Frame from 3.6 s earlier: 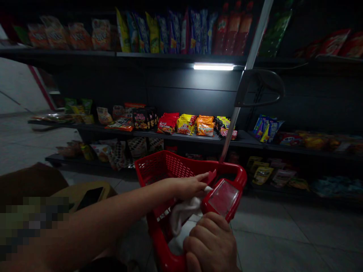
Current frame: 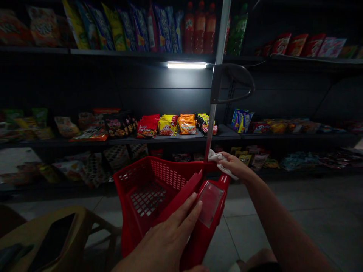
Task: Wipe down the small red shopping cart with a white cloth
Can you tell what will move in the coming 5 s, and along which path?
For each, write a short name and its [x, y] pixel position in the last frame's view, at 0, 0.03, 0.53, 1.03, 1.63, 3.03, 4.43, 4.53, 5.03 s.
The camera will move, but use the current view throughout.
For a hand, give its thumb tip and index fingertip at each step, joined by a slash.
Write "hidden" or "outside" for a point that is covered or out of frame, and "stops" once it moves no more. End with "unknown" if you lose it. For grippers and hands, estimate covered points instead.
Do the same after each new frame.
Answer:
small red shopping cart: [167, 200] [167, 200] [167, 204] [186, 203] [191, 176] [179, 180] [184, 176] [183, 177] [181, 182]
white cloth: [220, 161] [219, 161] [219, 164] [236, 174] [189, 196] [222, 130] [190, 207] [197, 204] [210, 208]
left hand: [202, 268]/[200, 200] [201, 271]/[200, 201] outside/[204, 214] outside/[221, 219] [174, 227]/[189, 191] [176, 186]/[175, 193] [178, 186]/[177, 192] [177, 187]/[177, 191] [163, 184]/[167, 187]
right hand: [217, 163]/[214, 157] [216, 164]/[213, 158] [218, 169]/[216, 168] [237, 177]/[234, 175] [182, 223]/[169, 211] [224, 131]/[224, 129] [194, 231]/[181, 218] [202, 223]/[191, 209] [216, 227]/[211, 203]

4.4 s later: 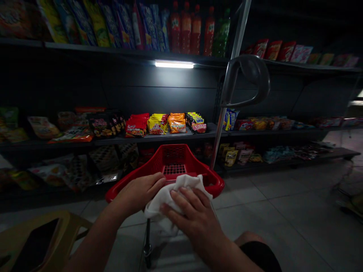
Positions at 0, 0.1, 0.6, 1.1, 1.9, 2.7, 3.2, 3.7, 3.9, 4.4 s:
small red shopping cart: [171, 171] [171, 172] [168, 177] [164, 177] [183, 177] [171, 178] [170, 180] [173, 182] [170, 182] [167, 183]
white cloth: [176, 198] [182, 195] [194, 197] [157, 230] [158, 194] [182, 192] [176, 196] [210, 191] [187, 194] [173, 201]
left hand: [165, 180]/[165, 186] [164, 181]/[165, 185] [151, 179]/[156, 182] [150, 185]/[159, 183] [141, 172]/[143, 152] [127, 164]/[132, 168] [119, 161]/[129, 162] [116, 157]/[121, 174] [114, 160]/[119, 175] [114, 167]/[119, 183]
right hand: [179, 218]/[167, 207] [187, 211]/[176, 199] [199, 212]/[195, 193] [166, 238]/[160, 226] [153, 201]/[153, 191] [185, 191]/[180, 188] [180, 193]/[179, 192] [213, 189]/[212, 189] [190, 191]/[189, 192] [177, 199]/[175, 196]

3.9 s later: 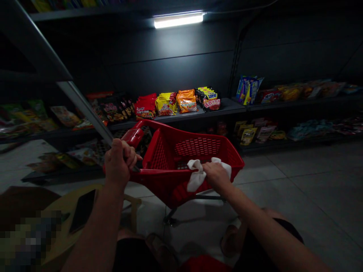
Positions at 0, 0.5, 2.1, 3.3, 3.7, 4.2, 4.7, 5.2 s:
small red shopping cart: [181, 162] [178, 163] [176, 163] [195, 171] [193, 169] [190, 169] [184, 166] [178, 166]
white cloth: [201, 173] [187, 180] [160, 143] [181, 171] [208, 176] [215, 183] [191, 177] [223, 165]
left hand: [118, 140]/[128, 156] [119, 147]/[128, 164] [129, 149]/[136, 167] [184, 175]/[187, 162] [186, 175]/[180, 177] [182, 176]/[176, 174] [185, 177]/[173, 179] [185, 173]/[176, 177]
right hand: [204, 170]/[203, 171] [191, 177]/[188, 175] [160, 139]/[159, 139] [183, 192]/[174, 187] [215, 187]/[208, 182] [220, 187]/[213, 181] [197, 182]/[190, 174] [226, 171]/[228, 166]

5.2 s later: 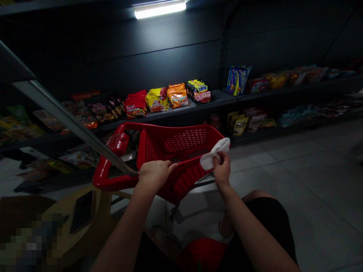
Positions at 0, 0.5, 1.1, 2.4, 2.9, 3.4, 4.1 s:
small red shopping cart: [170, 159] [165, 155] stops
white cloth: [214, 154] [208, 154] [207, 162] [200, 161] [174, 191] [187, 177] [203, 161]
right hand: [216, 159]/[219, 154] [208, 157]/[210, 149] [208, 162]/[207, 157] [197, 164]/[197, 159] [179, 186]/[176, 177] unknown

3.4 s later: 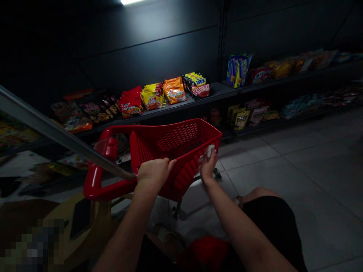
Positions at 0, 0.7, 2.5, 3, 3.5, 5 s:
small red shopping cart: [162, 154] [161, 155] [164, 155] [164, 156] [166, 155] [157, 161]
white cloth: [187, 178] [203, 160] [214, 162] [177, 198] [169, 191] [214, 157]
left hand: [173, 162]/[165, 166] [173, 162]/[165, 167] [173, 164]/[165, 168] [172, 163]/[163, 168] [171, 162]/[163, 167] [152, 174]/[148, 175]

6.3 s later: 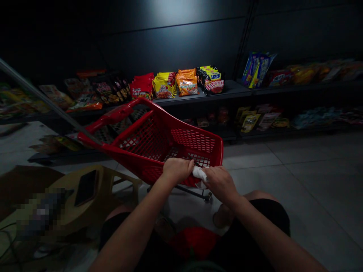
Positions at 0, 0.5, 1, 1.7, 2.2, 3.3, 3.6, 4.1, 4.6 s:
small red shopping cart: [162, 145] [157, 146] [163, 142] [169, 137] stops
white cloth: [200, 175] [206, 167] [195, 178] [194, 187] [205, 180] [206, 181] [203, 186] [185, 204] [198, 188]
left hand: [191, 163]/[185, 167] [176, 169]/[169, 175] [165, 163]/[163, 168] [194, 175]/[190, 177] [193, 173]/[187, 176] [191, 172]/[186, 177] [190, 173]/[185, 178] [189, 172]/[185, 177] [193, 171]/[188, 176]
right hand: [206, 177]/[204, 172] [210, 169]/[204, 165] [201, 177]/[197, 172] [192, 194]/[194, 186] [201, 182]/[204, 180] [206, 178]/[210, 172] [207, 181]/[207, 176] [190, 195]/[191, 190] [200, 186]/[202, 179]

